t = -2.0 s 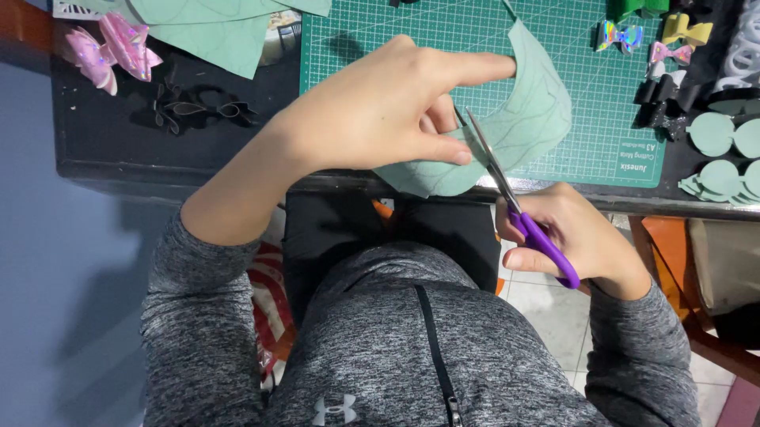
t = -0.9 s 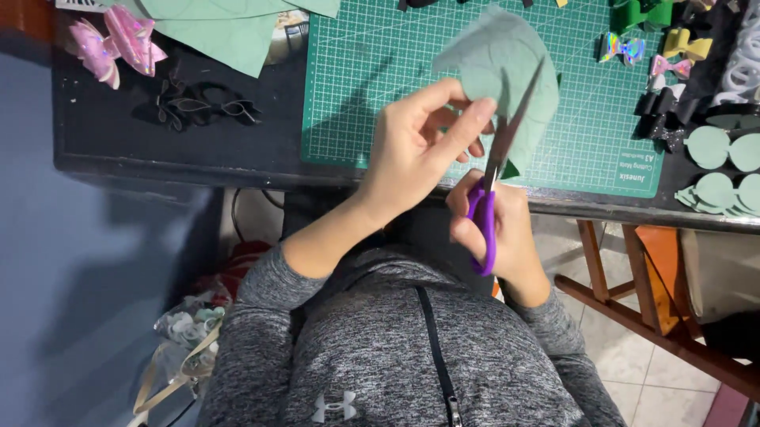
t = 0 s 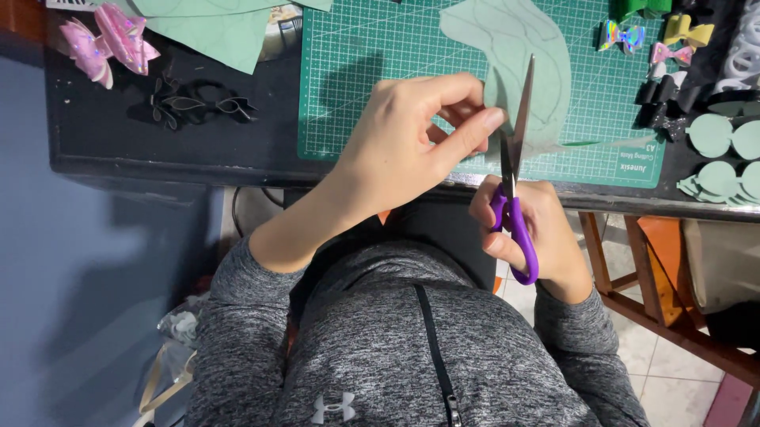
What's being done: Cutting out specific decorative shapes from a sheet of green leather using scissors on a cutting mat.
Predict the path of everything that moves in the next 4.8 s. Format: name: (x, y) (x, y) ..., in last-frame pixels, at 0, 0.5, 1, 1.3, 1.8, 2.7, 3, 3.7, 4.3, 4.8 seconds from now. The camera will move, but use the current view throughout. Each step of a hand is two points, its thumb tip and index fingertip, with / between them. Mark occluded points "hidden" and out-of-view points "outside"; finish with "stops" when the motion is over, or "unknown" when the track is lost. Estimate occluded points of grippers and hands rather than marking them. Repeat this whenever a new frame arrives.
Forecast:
green leather sheet with traced outlines: (525, 71) (527, 72) (514, 65) (512, 67) (515, 71) (522, 73) (526, 73) (536, 78) (537, 79) (541, 84)
left hand: (498, 116)/(483, 123) (498, 118)/(483, 125) (501, 130)/(485, 136) (501, 133)/(484, 142) (501, 137)/(483, 143) (506, 135)/(478, 142) (504, 134)/(474, 143) (510, 135)/(483, 141) (505, 140)/(476, 148) (501, 142)/(495, 139)
right hand: (483, 247)/(499, 226) (478, 245)/(497, 228) (484, 246)/(474, 227) (484, 245)/(471, 225) (483, 250)/(482, 233) (490, 243)/(482, 226) (489, 245)/(490, 233) (496, 246)/(494, 227) (490, 249)/(502, 239) (493, 256)/(492, 231)

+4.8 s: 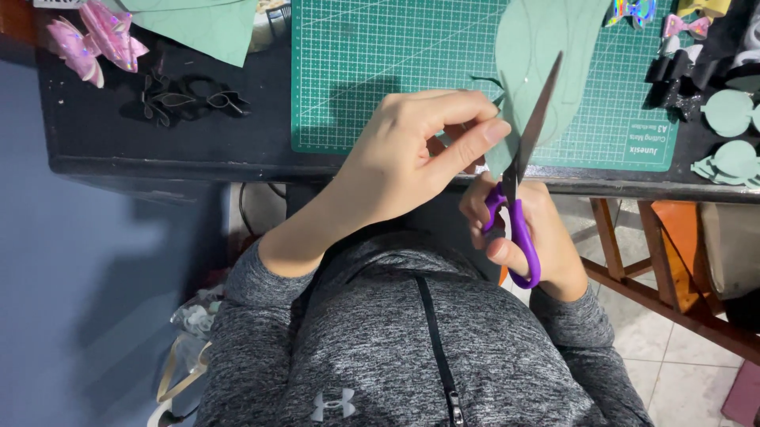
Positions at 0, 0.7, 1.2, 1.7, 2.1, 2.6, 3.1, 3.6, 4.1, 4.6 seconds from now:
purple-handled scissors: (512, 181) (512, 182) (511, 184) (515, 180) (518, 183) (513, 183) (490, 194) (491, 201) (492, 198) (496, 194)
green leather sheet with traced outlines: (543, 69) (540, 72) (543, 82) (538, 95) (534, 102) (525, 107) (514, 111) (522, 119) (520, 116) (533, 105)
left hand: (501, 132)/(494, 129) (495, 139)/(493, 130) (496, 137)/(492, 134) (495, 143)/(491, 137) (494, 145)/(490, 136) (492, 134)/(485, 127) (484, 140)/(478, 139) (491, 159)/(482, 159) (490, 160)/(482, 163) (493, 131)/(490, 131)
right hand: (493, 253)/(494, 225) (488, 253)/(501, 234) (488, 259)/(508, 231) (493, 255)/(516, 228) (492, 256)/(524, 229) (485, 252)/(519, 229) (467, 256)/(477, 237) (463, 255)/(470, 235) (460, 250)/(469, 233) (460, 249)/(473, 229)

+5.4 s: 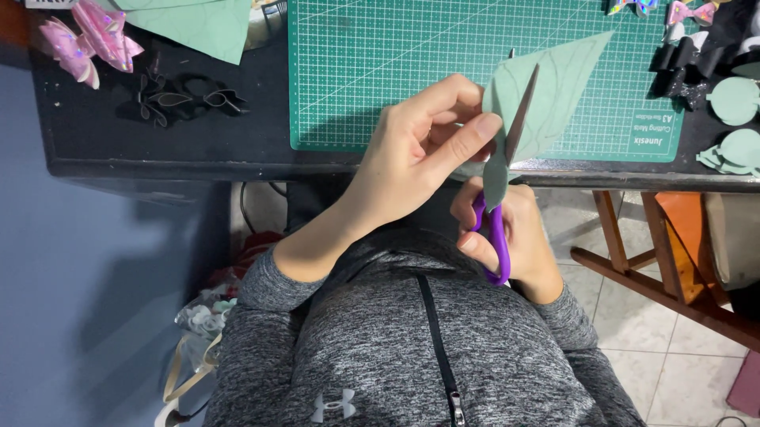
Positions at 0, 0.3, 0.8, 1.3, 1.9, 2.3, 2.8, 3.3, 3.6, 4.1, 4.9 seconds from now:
purple-handled scissors: (499, 185) (498, 178) (497, 173) (501, 175) (509, 173) (506, 173) (513, 170) (513, 170) (515, 168) (519, 168) (525, 165)
green leather sheet with traced outlines: (540, 97) (541, 93) (542, 89) (546, 91) (550, 96) (552, 101) (554, 113) (553, 115) (556, 126) (555, 128) (554, 144)
left hand: (491, 128)/(489, 127) (495, 139)/(485, 144) (491, 134)/(476, 145) (490, 134)/(482, 140) (494, 134)/(489, 139) (494, 128)/(485, 137) (498, 129)/(480, 145) (493, 129)/(473, 146) (497, 130)/(487, 144) (499, 129)/(484, 144) (511, 125)/(496, 135)
right hand: (456, 244)/(476, 226) (472, 250)/(462, 221) (470, 242)/(464, 218) (471, 241)/(457, 188) (481, 241)/(479, 223) (472, 239)/(480, 223) (490, 245)/(484, 219) (482, 239)/(492, 223) (498, 244)/(486, 214) (492, 244)/(506, 222) (510, 248)/(499, 208)

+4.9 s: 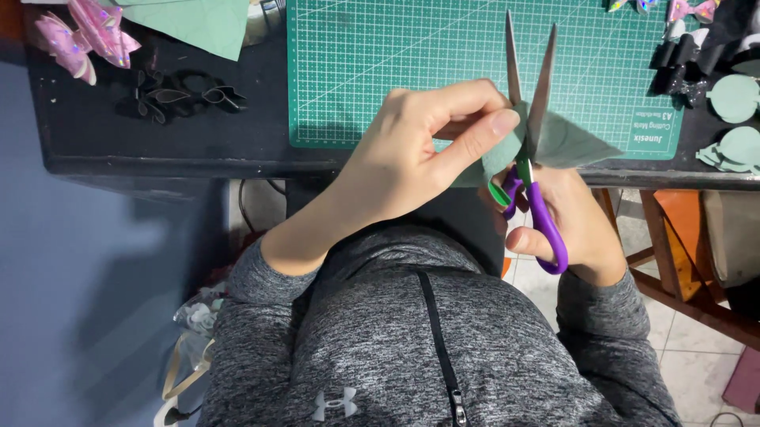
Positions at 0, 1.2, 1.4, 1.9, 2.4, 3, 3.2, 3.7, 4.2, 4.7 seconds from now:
purple-handled scissors: (526, 164) (523, 169) (517, 166) (519, 172) (501, 155) (653, 97) (671, 141) (676, 175) (661, 175) (634, 169)
green leather sheet with traced outlines: (556, 142) (551, 137) (546, 134) (547, 146) (534, 119) (475, 124) (475, 124) (475, 124) (467, 125) (520, 79)
bow-shaped green leather cutout: hidden hidden hidden hidden (490, 139) (444, 24) outside outside outside outside
left hand: (513, 123)/(498, 134) (506, 134)/(498, 140) (504, 132)/(493, 138) (500, 139)/(477, 150) (492, 117)/(484, 125) (433, 7)/outside outside outside (445, 156)/(465, 114) (491, 120)/(502, 70)
right hand: (511, 248)/(500, 207) (495, 247)/(508, 211) (489, 245)/(492, 209) (491, 247)/(504, 209) (458, 218)/(481, 202) (584, 105)/(574, 111) (620, 150)/(602, 157) (623, 185)/(605, 185) (610, 188)/(595, 187) (575, 182)/(570, 183)

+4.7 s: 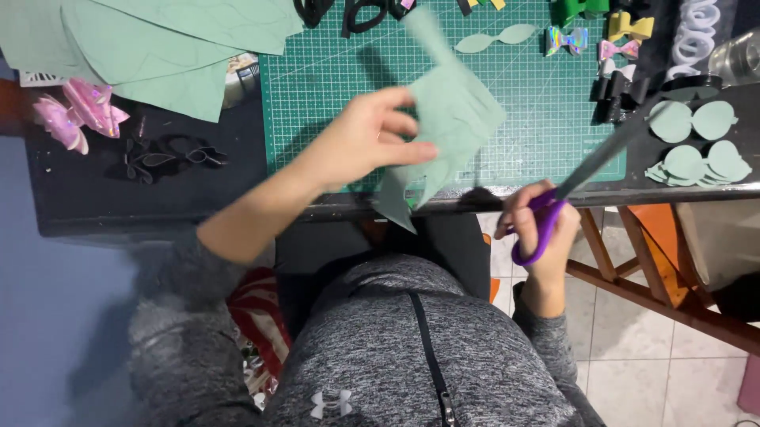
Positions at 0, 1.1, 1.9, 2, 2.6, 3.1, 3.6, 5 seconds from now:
purple-handled scissors: (566, 190) (491, 198) (512, 162) (512, 157) (450, 220) stops
green leather sheet with traced outlines: (449, 121) (360, 135) (417, 156) (416, 152) (414, 133) (412, 132) (412, 131) (399, 137)
left hand: (430, 158)/(436, 113) (355, 158)/(357, 115) (423, 188)/(415, 134) (422, 187)/(410, 126) (423, 178)/(399, 105) (423, 180)/(399, 104) (427, 181)/(399, 110) (426, 186)/(390, 108)
right hand: (516, 205)/(516, 205) (469, 234)/(469, 218) (446, 192)/(474, 191) (447, 188)/(474, 187) (433, 285)/(447, 254) (429, 283)/(446, 253) (425, 278)/(447, 255) (426, 279)/(434, 259)

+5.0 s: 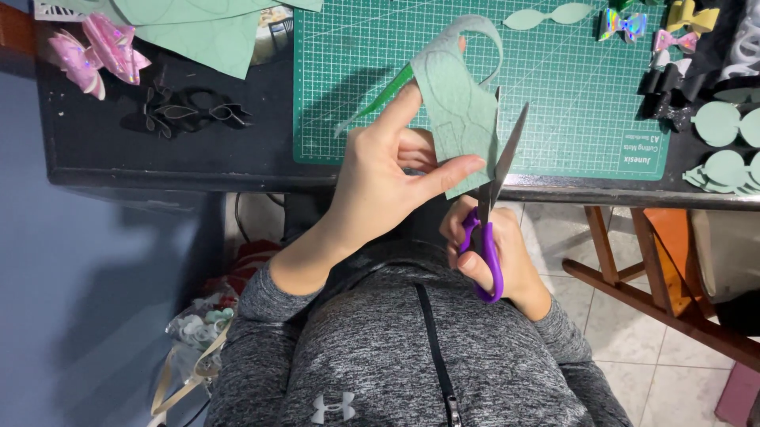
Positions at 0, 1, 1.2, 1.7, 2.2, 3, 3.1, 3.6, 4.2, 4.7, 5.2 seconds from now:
green leather sheet with traced outlines: (457, 104) (459, 100) (456, 100) (457, 99) (465, 100) (470, 102) (471, 101) (474, 108) (482, 116) (483, 116) (477, 102)
left hand: (475, 164)/(449, 72) (472, 165)/(453, 69) (469, 164)/(449, 74) (470, 164)/(450, 72) (470, 168)/(465, 63) (463, 173)/(456, 80) (463, 174)/(454, 76) (462, 178)/(462, 90) (466, 183)/(480, 90) (464, 185)/(481, 87) (457, 171)/(456, 79)
right hand: (464, 263)/(465, 243) (468, 265)/(471, 242) (469, 268)/(477, 245) (472, 273)/(487, 253) (479, 269)/(488, 247) (485, 276)/(496, 246) (487, 276)/(494, 246) (485, 276)/(505, 247) (495, 275)/(512, 245) (493, 274)/(517, 244) (482, 273)/(486, 247)

